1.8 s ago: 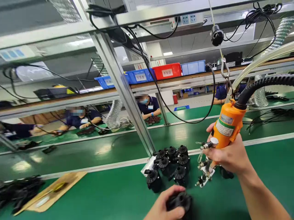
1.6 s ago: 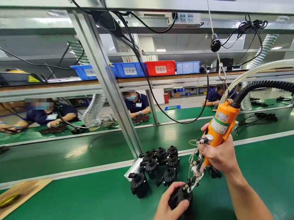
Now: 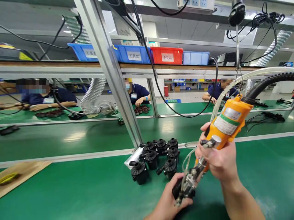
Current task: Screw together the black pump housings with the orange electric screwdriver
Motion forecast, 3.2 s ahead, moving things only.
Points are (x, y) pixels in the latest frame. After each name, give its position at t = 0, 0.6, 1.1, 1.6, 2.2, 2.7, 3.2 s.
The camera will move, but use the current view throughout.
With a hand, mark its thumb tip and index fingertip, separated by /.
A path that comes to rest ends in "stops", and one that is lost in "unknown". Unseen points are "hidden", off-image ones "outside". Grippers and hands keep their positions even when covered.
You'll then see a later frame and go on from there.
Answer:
orange electric screwdriver: (225, 127) (194, 137) (235, 121) (226, 120) (206, 126) (240, 123) (213, 127)
left hand: (195, 201)/(190, 178) (192, 200)/(190, 179) (187, 200)/(182, 174) (189, 197)/(187, 174) (190, 195)/(186, 175) (191, 200)/(188, 177) (197, 195)/(194, 179)
right hand: (195, 148)/(205, 130) (159, 173)/(180, 154) (204, 138)/(212, 126) (200, 135)/(209, 124) (180, 146)/(192, 135) (216, 141)/(219, 126) (185, 147)/(196, 132)

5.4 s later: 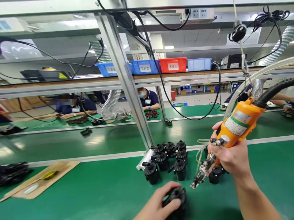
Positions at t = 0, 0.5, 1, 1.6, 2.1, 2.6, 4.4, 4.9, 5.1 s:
orange electric screwdriver: (235, 127) (223, 126) (204, 130) (230, 129) (208, 136) (203, 139) (232, 128) (212, 129) (206, 131)
black pump housing: (176, 202) (188, 194) (189, 195) (192, 193) (194, 195) (193, 193) hidden (197, 194) (197, 194)
left hand: (176, 205)/(178, 190) (188, 192)/(187, 179) (191, 190)/(191, 186) (196, 208)/(194, 178) (197, 207)/(196, 185) (196, 206)/(194, 183) unknown
right hand: (206, 145)/(215, 129) (199, 144)/(208, 129) (179, 153)/(191, 141) (206, 152)/(212, 133) (178, 168)/(192, 149) (179, 170)/(191, 149) (207, 149)/(212, 132) (186, 151)/(196, 136) (177, 157)/(189, 139)

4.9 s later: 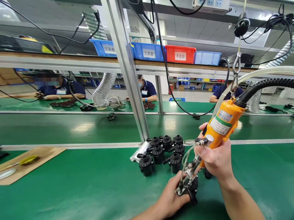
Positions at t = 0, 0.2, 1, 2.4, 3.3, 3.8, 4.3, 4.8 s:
orange electric screwdriver: (221, 126) (214, 128) hidden (265, 117) (213, 125) (224, 123) (244, 121) (234, 118)
black pump housing: (189, 188) (188, 188) (217, 170) stops
black pump housing: hidden hidden hidden hidden hidden outside (183, 189) (188, 173)
left hand: (192, 196)/(191, 174) (192, 196)/(195, 180) (189, 191)/(183, 166) unknown
right hand: (192, 146)/(202, 131) (182, 151)/(194, 134) unknown

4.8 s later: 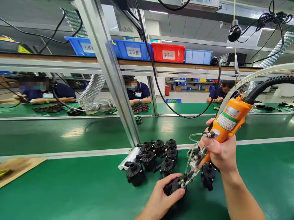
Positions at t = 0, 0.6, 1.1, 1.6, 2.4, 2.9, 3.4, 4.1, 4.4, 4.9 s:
orange electric screwdriver: (227, 122) (203, 128) (250, 122) (214, 129) (232, 130) (228, 124) (205, 128) (237, 125) (216, 126) (191, 137)
black pump housing: (175, 188) (172, 190) (177, 197) (180, 196) (176, 200) (180, 196) (180, 193) (183, 195) (185, 197) (183, 199)
left hand: (183, 191)/(182, 177) (185, 190)/(185, 182) (187, 209)/(184, 178) (191, 205)/(189, 179) (187, 203)/(181, 172) (184, 200)/(185, 179) (185, 198)/(184, 181) (190, 200)/(189, 180) (189, 200)/(191, 182) (185, 198)/(188, 177)
right hand: (200, 136)/(210, 124) (175, 149)/(189, 137) (215, 139)/(223, 125) (181, 153)/(193, 135) (202, 151)/(211, 133) (198, 140)/(208, 129) (178, 148)/(191, 138) (212, 148)/(214, 131) (185, 148)/(197, 133) (155, 172)/(177, 154)

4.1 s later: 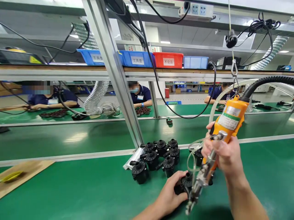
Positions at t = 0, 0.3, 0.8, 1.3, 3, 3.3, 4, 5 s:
orange electric screwdriver: (229, 122) (211, 123) (190, 134) (279, 121) (222, 121) (221, 120) (228, 118) (239, 120)
black pump housing: (185, 185) (185, 184) (184, 188) (195, 184) (212, 166) stops
left hand: (191, 195)/(190, 177) (191, 194)/(192, 178) (187, 193)/(190, 174) (191, 189)/(183, 164) unknown
right hand: (208, 142)/(210, 128) (185, 142)/(195, 129) (160, 164)/(178, 150) (235, 124)/(242, 115) (197, 134)/(207, 123) (195, 135)/(205, 123) (203, 133)/(212, 122) (207, 139)/(217, 126)

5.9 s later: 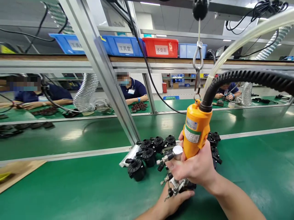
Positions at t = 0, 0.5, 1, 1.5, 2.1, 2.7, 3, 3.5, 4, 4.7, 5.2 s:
orange electric screwdriver: (195, 133) (207, 126) (227, 117) (222, 119) (204, 122) (229, 121) (215, 122) (209, 122) (187, 130) (288, 117) (267, 116)
black pump housing: (186, 186) (186, 183) (183, 182) (183, 183) (184, 181) (186, 182) (185, 181) (184, 181) (183, 185) (188, 155) (188, 155)
left hand: (193, 191)/(191, 172) (192, 190)/(187, 167) (187, 189)/(186, 168) (188, 190)/(186, 170) (188, 191)/(184, 170) (193, 188)/(189, 170) (193, 185)/(190, 166) (190, 188)/(190, 166) (188, 188)/(188, 173) (190, 186)/(181, 158) (159, 164)/(166, 156)
right hand: (162, 173)/(184, 149) (181, 150)/(193, 133) (199, 132)/(210, 121) (191, 136)/(203, 126) (179, 141)/(191, 133) (194, 142)/(205, 126) (183, 143)/(196, 126) (180, 143)/(193, 128) (157, 158)/(177, 148) (249, 123)/(251, 117) (225, 127)/(234, 118)

